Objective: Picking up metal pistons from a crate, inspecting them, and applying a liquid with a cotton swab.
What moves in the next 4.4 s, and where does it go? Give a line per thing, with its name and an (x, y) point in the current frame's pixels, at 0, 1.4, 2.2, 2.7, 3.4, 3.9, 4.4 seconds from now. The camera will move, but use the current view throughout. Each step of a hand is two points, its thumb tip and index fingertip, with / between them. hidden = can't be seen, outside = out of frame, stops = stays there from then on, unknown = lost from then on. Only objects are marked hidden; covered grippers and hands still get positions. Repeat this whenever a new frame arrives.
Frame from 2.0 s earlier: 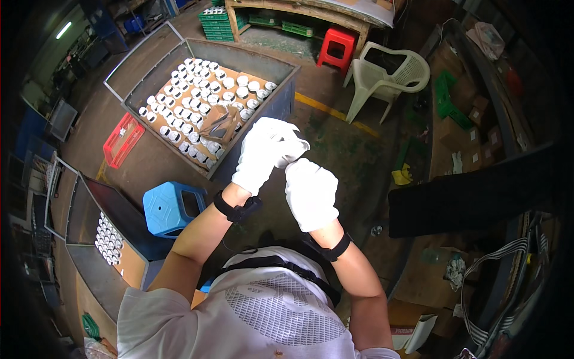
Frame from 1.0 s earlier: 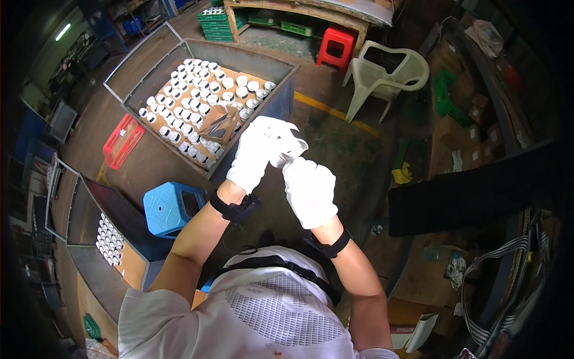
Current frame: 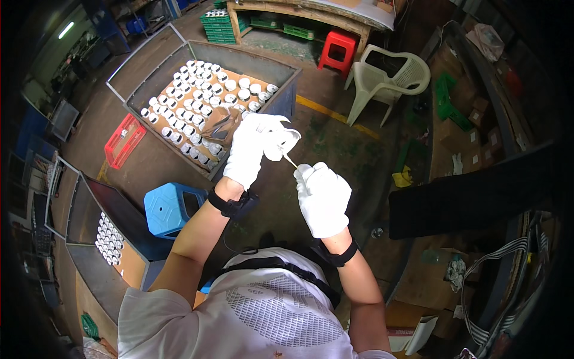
left hand: (273, 134)/(277, 123) (291, 138)/(286, 126) (268, 126)/(270, 117) (269, 129)/(273, 120) (289, 137)/(282, 120) stops
right hand: (305, 176)/(307, 181) (289, 167)/(289, 169) (308, 175)/(294, 175) (309, 178)/(296, 177) (296, 166)/(298, 166) (289, 164)/(292, 171) (288, 164)/(292, 170)

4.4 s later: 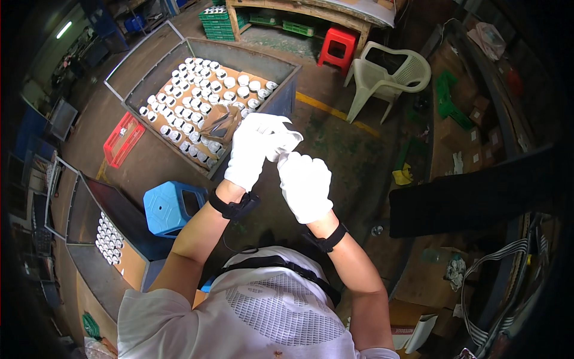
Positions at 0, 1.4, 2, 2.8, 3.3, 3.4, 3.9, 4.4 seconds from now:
left hand: (287, 136)/(279, 122) (269, 128)/(276, 124) (269, 129)/(278, 125) (268, 132)/(279, 127) (274, 134)/(281, 127) (269, 132)/(280, 128) (266, 129)/(273, 123) (290, 137)/(280, 121)
right hand: (288, 164)/(292, 170) (292, 169)/(295, 168) (291, 164)/(294, 167) (292, 167)/(293, 167) (295, 169)/(296, 168) (295, 170)/(295, 167) (300, 175)/(298, 167) (291, 163)/(294, 170)

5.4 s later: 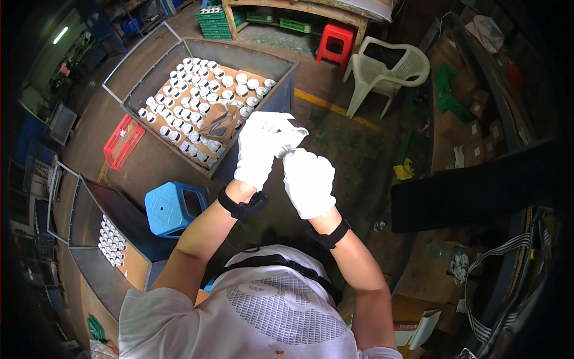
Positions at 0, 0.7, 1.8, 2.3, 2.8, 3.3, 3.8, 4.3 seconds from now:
silver metal piston: (288, 137) (287, 138) (271, 124) (281, 134) (283, 134) (285, 138) (288, 141) (290, 141)
cotton swab: hidden hidden (302, 160) (286, 146) hidden hidden hidden hidden
left hand: (286, 132)/(285, 122) (295, 137)/(287, 124) (267, 122)/(266, 111) (282, 137)/(287, 123) (280, 131)/(286, 123) (280, 135)/(287, 130) (283, 137)/(289, 130) (289, 141)/(293, 133)
right hand: (291, 161)/(294, 164) (290, 165)/(291, 166) (311, 170)/(309, 168) (290, 161)/(291, 162) (287, 152)/(287, 155) (292, 159)/(292, 159) stops

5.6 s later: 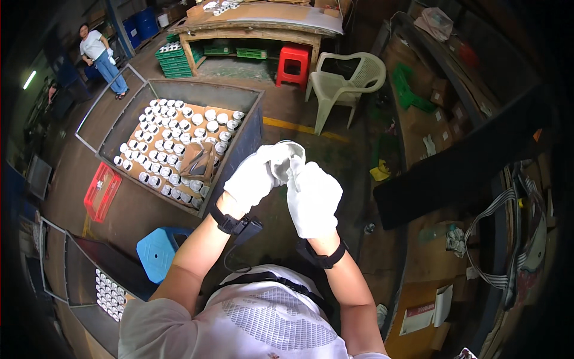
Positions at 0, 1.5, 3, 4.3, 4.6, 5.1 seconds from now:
silver metal piston: (287, 160) (281, 165) (276, 166) (275, 164) (281, 166) (335, 192)
cotton swab: hidden hidden hidden hidden (318, 188) (362, 240)
left hand: (277, 160)/(288, 152) (272, 168)/(280, 157) (270, 165)/(276, 158) (267, 163)/(274, 155) (288, 179)/(289, 157) (328, 183)/(333, 181)
right hand: (295, 176)/(296, 173) (281, 182)/(280, 179) (278, 176)/(278, 176) (278, 178)/(277, 167) (317, 197)/(326, 184) (365, 245)/(363, 242)

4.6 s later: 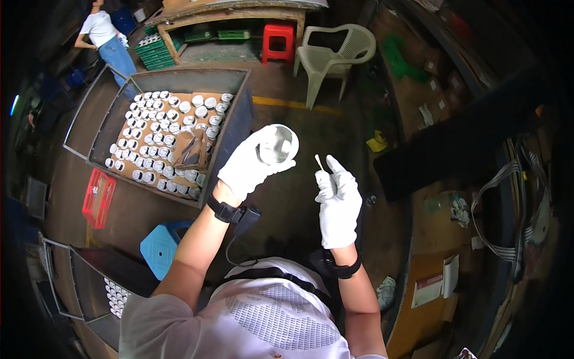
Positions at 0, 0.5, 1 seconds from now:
silver metal piston: (278, 145) (338, 167) (387, 186)
cotton swab: (320, 165) (368, 215) (411, 252)
left hand: (288, 159)/(286, 135) (330, 159)/(334, 156) (385, 183)/(383, 173)
right hand: (320, 175)/(328, 160) (373, 221)/(370, 217) (411, 257)/(410, 252)

